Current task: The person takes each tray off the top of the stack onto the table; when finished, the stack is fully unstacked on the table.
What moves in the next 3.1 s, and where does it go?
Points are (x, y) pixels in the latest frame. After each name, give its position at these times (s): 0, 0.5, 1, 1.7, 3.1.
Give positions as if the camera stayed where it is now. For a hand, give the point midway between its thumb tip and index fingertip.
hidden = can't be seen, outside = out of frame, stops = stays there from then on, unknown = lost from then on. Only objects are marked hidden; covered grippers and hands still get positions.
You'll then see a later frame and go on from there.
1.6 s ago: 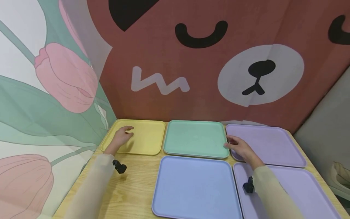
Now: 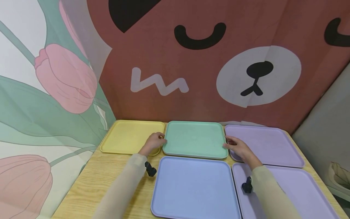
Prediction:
mint green tray: (195, 139) (195, 139) (195, 138) (192, 135) (160, 141)
left hand: (167, 139) (167, 140) (166, 138) (164, 132) (131, 138)

